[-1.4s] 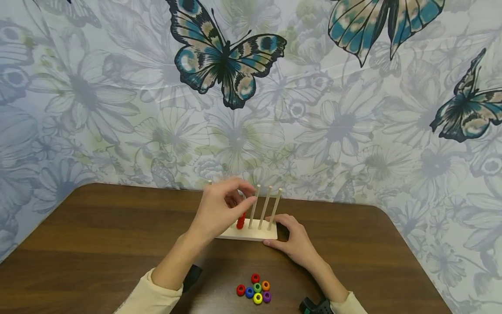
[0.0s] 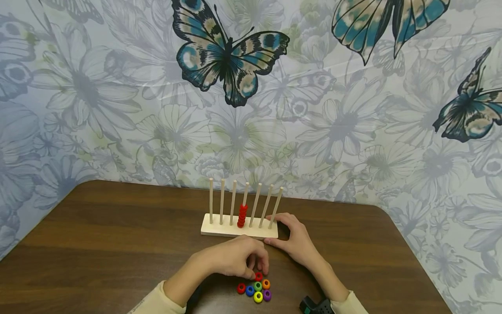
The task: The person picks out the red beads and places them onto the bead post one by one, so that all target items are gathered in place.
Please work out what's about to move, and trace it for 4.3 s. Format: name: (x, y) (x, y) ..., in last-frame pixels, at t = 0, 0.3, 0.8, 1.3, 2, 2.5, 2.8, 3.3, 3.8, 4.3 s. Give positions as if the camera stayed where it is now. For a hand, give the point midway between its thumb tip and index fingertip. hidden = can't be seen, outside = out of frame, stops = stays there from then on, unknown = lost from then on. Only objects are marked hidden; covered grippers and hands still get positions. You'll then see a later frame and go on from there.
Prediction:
red wooden bead: (259, 277) (259, 277) (260, 269) (263, 240) (248, 182) (248, 182) (247, 190) (244, 204) stops
left hand: (254, 276) (254, 278) (254, 271) (258, 242) (246, 185) (245, 183) (242, 181) (245, 190) (236, 214) (224, 227)

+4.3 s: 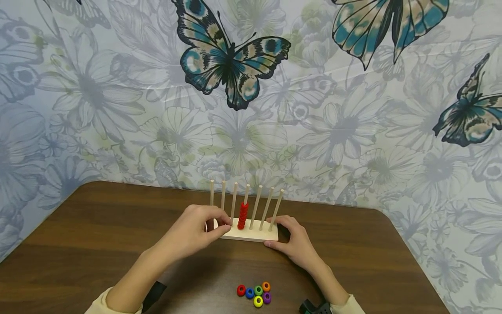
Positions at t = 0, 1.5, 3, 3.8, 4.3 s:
red wooden bead: (242, 290) (243, 285) (248, 183) (248, 184) (246, 202)
left hand: (225, 229) (238, 285) (245, 185) (244, 184) (238, 178)

